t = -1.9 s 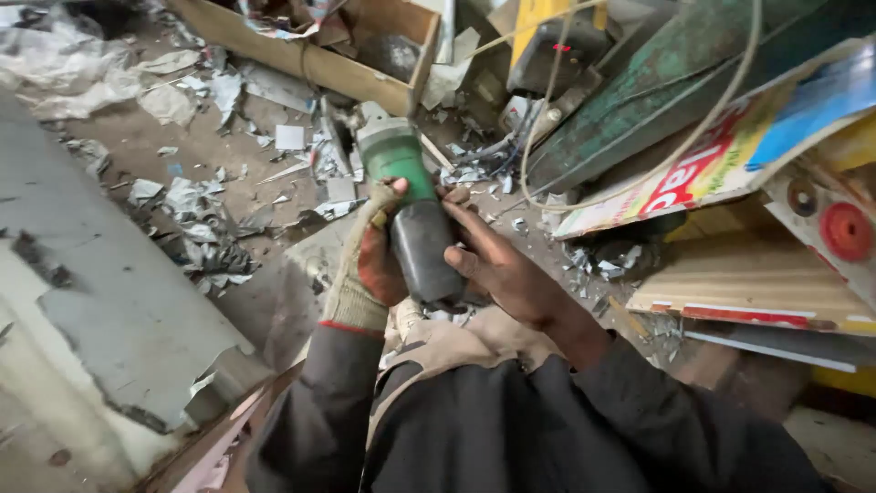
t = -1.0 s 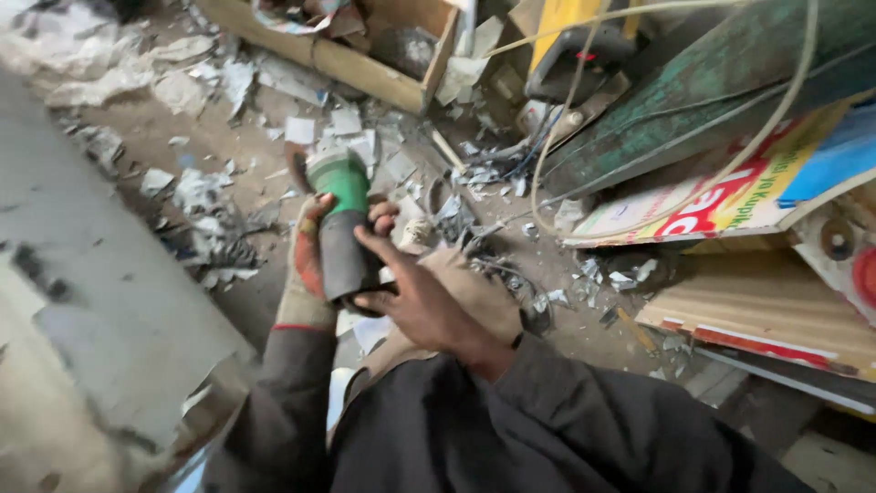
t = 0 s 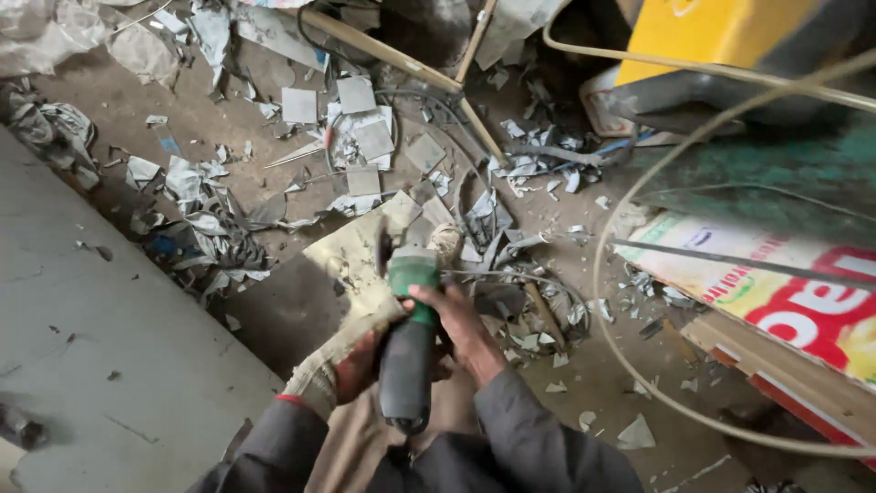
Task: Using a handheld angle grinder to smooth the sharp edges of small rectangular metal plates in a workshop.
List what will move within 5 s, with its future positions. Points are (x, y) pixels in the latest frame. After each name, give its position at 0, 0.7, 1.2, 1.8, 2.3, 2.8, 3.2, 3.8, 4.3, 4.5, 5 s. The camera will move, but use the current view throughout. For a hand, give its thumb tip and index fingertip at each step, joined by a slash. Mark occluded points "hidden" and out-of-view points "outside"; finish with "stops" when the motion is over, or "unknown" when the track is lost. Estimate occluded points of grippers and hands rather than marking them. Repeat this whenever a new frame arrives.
green and black angle grinder: (411, 318) (410, 205) (431, 179) (457, 192) (483, 171) (490, 117) (454, 58) (441, 56) (418, 57) (446, 56) (487, 110)
small square metal plate: (356, 95) (356, 95) (356, 95) (346, 100) (398, 103) (423, 66) (422, 67) (417, 65) (407, 69) (421, 71) (448, 78)
left hand: (417, 303)/(425, 303) (350, 160)/(342, 158) (361, 129)/(342, 90) (343, 100)/(347, 102) (392, 131)/(394, 114) (416, 74)/(418, 61) (412, 75)/(417, 61) (408, 72)/(413, 61) (412, 77)/(410, 74) (415, 80)/(417, 69) (440, 83)/(430, 88)
right hand: (407, 280)/(416, 280) (398, 189)/(421, 190) (430, 193)/(425, 181) (451, 191)/(459, 188) (476, 164)/(494, 155) (477, 108)/(528, 91) (439, 70)/(478, 17) (429, 74)/(455, 11) (413, 77)/(429, 10) (434, 71)/(461, 12) (466, 114)/(524, 76)

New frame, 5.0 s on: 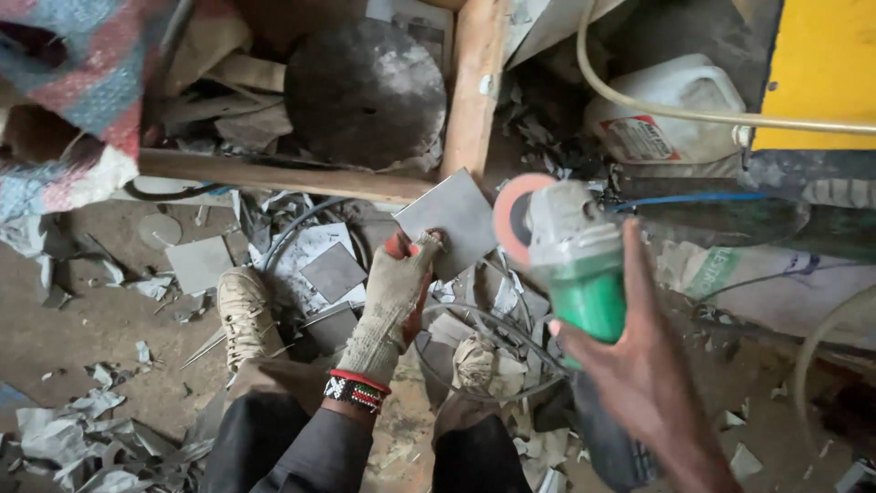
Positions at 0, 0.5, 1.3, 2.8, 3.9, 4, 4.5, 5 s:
green and black angle grinder: (591, 312) (549, 282) (582, 338) (606, 349) (608, 337) (603, 337) (574, 333) (554, 276)
small square metal plate: (450, 225) (451, 221) (461, 216) (442, 210) (447, 200) (444, 197) (450, 207) (450, 208)
left hand: (437, 237)/(425, 257) (448, 236)/(434, 252) (445, 236)/(436, 231) (428, 244)/(429, 250) (409, 225)/(416, 243) (430, 240)/(433, 246) (428, 233)/(436, 240) (420, 247)/(422, 258)
right hand: (549, 332)/(645, 218) (518, 296)/(585, 202) (553, 349)/(619, 278) (588, 347)/(646, 286) (591, 333)/(650, 270) (587, 335)/(647, 271) (550, 338)/(614, 263) (527, 284)/(600, 200)

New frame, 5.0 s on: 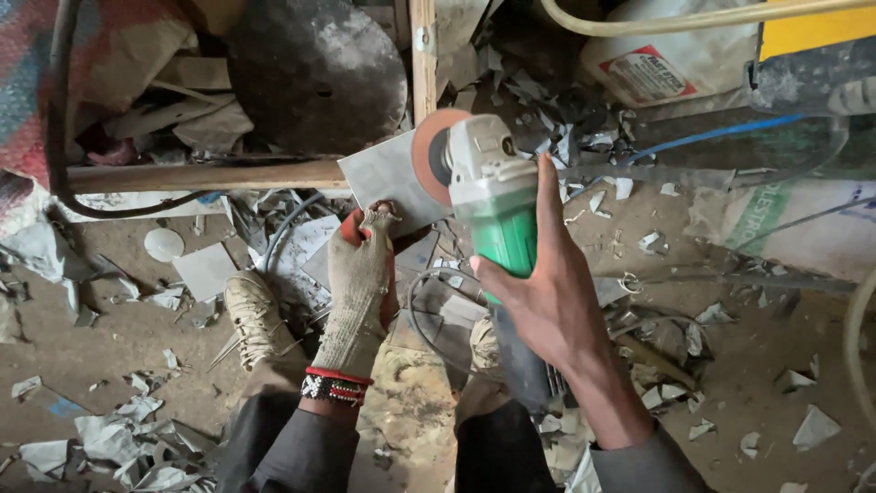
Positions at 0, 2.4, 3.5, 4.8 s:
green and black angle grinder: (505, 246) (537, 320) (538, 300) (542, 325)
small square metal plate: (394, 183) (400, 172) (408, 187) (421, 189)
left hand: (373, 230)/(374, 242) (378, 204)/(365, 201) (396, 215)/(369, 236) (407, 212)/(397, 219)
right hand: (475, 259)/(550, 149) (519, 317)/(586, 254) (512, 303)/(591, 227) (511, 335)/(585, 255)

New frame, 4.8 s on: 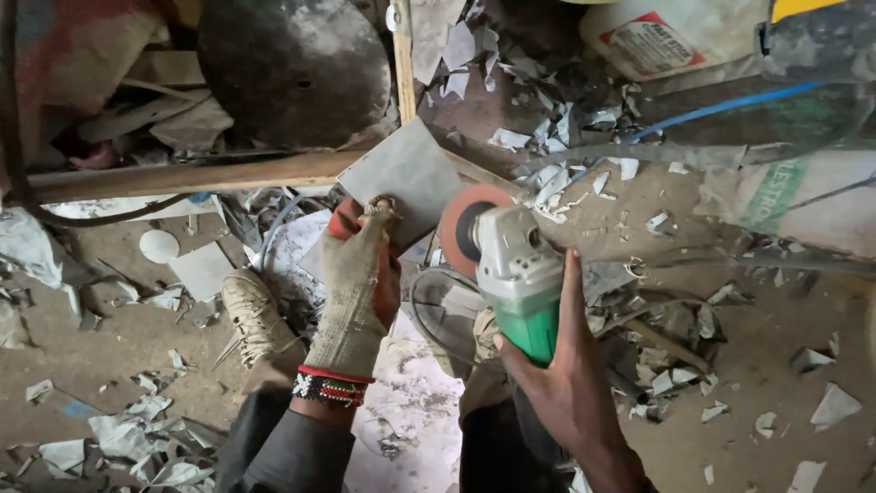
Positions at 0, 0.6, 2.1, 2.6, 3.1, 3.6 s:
green and black angle grinder: (532, 326) (517, 267) (559, 310) (550, 319) stops
small square metal plate: (402, 183) (394, 178) (372, 169) (402, 171) (372, 174) (372, 177)
left hand: (390, 209)/(378, 217) (385, 207)/(363, 219) (375, 257)/(383, 218) (342, 191)/(285, 204) (351, 225)/(317, 197) (335, 237)/(309, 228)
right hand: (500, 336)/(577, 249) (487, 281)/(574, 182) (543, 310)/(602, 234) (537, 314)/(592, 240) (544, 312)/(599, 242) (541, 314)/(582, 243)

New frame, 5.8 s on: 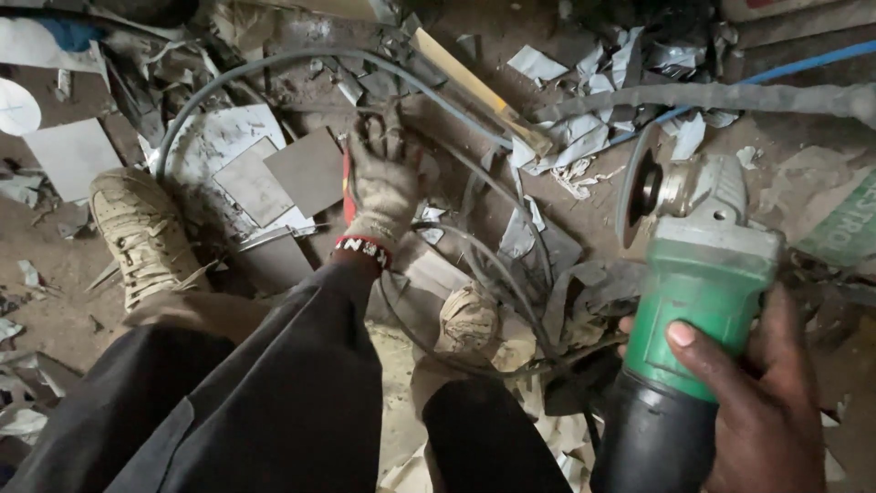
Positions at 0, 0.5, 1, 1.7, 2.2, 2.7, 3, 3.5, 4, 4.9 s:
green and black angle grinder: (691, 329) (616, 350) (564, 341) (505, 348) (489, 335) (481, 349) (566, 455) (699, 348) hidden (699, 278)
small square metal plate: (255, 182) (255, 182) (260, 170) (236, 157) (246, 160) (199, 170) (127, 185) outside outside outside
left hand: (352, 138)/(362, 116) (293, 213)/(213, 153) (290, 213)/(220, 159) (223, 160)/(179, 108) (244, 179)/(224, 97) (208, 164)/(157, 93) (35, 214)/(39, 191) (205, 54)/outside outside (302, 14)/outside
right hand: (675, 328)/(705, 272) (592, 345)/(623, 283) (543, 345)/(584, 278) (475, 336)/(534, 251) (453, 328)/(512, 247) (450, 341)/(512, 257) (517, 477)/(626, 297) unknown

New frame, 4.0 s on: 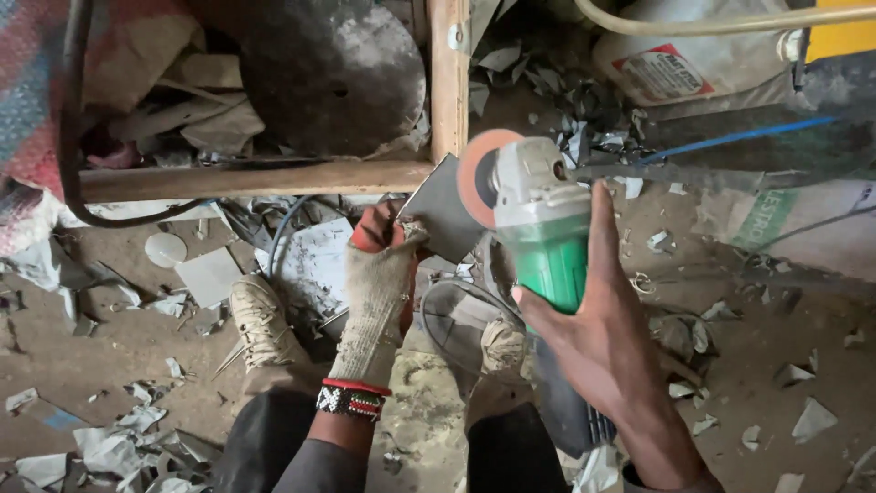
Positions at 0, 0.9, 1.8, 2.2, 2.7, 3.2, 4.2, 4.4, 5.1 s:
green and black angle grinder: (550, 271) (601, 308) (559, 268) (557, 278) (587, 339) (561, 272) (583, 328) (598, 318) (579, 295)
small square metal plate: (443, 210) (459, 194) (436, 202) (436, 200) (443, 196) (434, 200) (437, 194) (431, 187) (449, 191)
left hand: (421, 224)/(387, 238) (444, 230)/(434, 219) (413, 230)/(412, 249) (413, 234)/(400, 251) (416, 225)/(422, 234) (414, 222)/(427, 208) (416, 217)/(428, 225) (419, 248)/(412, 203) (439, 224)/(410, 251)
right hand: (519, 289)/(606, 180) (575, 312)/(650, 233) (527, 280)/(617, 176) (525, 298)/(609, 193) (560, 345)/(633, 263) (538, 279)/(616, 186) (573, 321)/(632, 267) (585, 314)/(646, 257) (551, 302)/(638, 221)

